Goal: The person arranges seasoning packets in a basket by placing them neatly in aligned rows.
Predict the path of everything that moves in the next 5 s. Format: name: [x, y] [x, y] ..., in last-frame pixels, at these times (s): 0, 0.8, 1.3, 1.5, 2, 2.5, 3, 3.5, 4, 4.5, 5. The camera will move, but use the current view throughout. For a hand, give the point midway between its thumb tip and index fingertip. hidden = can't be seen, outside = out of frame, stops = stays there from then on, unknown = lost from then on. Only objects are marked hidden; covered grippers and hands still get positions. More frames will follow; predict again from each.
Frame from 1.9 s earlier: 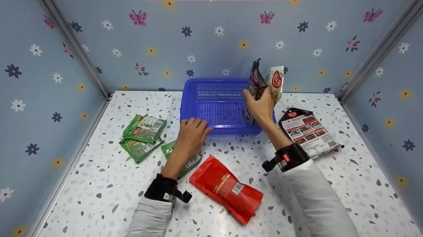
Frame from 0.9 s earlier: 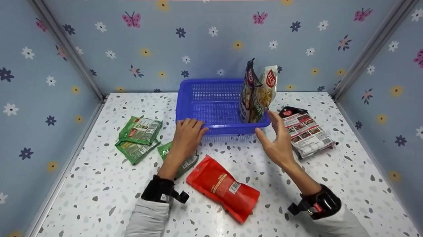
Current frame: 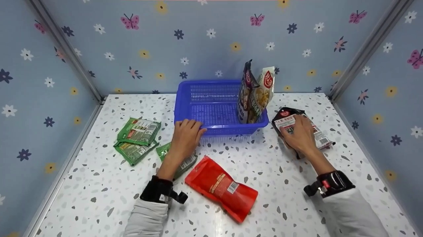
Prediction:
black and red fish seasoning packet: [304, 130] [303, 131] [303, 130] [305, 130] [308, 128] [313, 122] [316, 118] [320, 120] [329, 110] [288, 111] [249, 118]
left hand: [200, 123] [200, 123] [200, 123] [200, 124] [200, 123] [200, 123] [200, 124] [199, 123] [200, 124] [212, 120] [230, 130]
right hand: [284, 118] [277, 119] [279, 118] [281, 121] [287, 122] [298, 115] [313, 112] [328, 109] [341, 104] [299, 105] [262, 109]

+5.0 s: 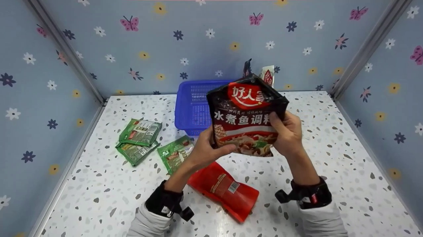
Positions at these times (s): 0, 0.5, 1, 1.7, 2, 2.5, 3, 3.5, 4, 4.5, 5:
black and red fish seasoning packet: [246, 118] [240, 120] [240, 119] [245, 125] [245, 124] [244, 124] [256, 114] [266, 109] [268, 107] [272, 104] [270, 89]
left hand: [230, 130] [230, 133] [227, 131] [229, 136] [228, 137] [228, 136] [213, 119] [200, 122] [199, 124] stops
right hand: [261, 109] [255, 110] [254, 111] [250, 110] [250, 112] [250, 111] [263, 101] [274, 94] [277, 93] [284, 90] [282, 81]

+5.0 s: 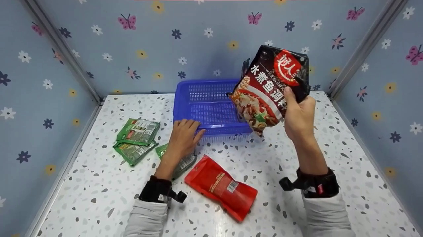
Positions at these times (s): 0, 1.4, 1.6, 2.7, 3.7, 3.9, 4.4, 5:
black and red fish seasoning packet: [269, 89] [236, 88] [235, 89] [236, 92] stops
right hand: [281, 80] [238, 81] [235, 83] [234, 85] [227, 92] [225, 93] [225, 101] [229, 103]

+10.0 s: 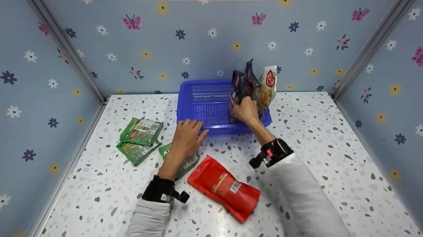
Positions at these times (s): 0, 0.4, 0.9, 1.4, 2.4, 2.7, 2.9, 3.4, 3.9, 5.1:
right hand: [232, 101] [229, 102] [233, 106] [234, 107] [235, 106] [234, 105] [234, 105] [234, 106] [237, 111] [228, 157]

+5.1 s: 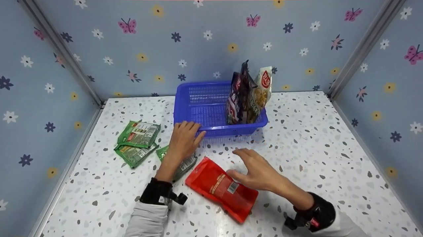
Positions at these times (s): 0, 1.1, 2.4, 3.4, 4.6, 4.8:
red pouch: [221, 189] [220, 188] [225, 157] [237, 114] stops
left hand: [199, 126] [199, 126] [198, 126] [217, 122] [233, 133] [229, 131]
right hand: [225, 158] [217, 184] [225, 157] [231, 116] stops

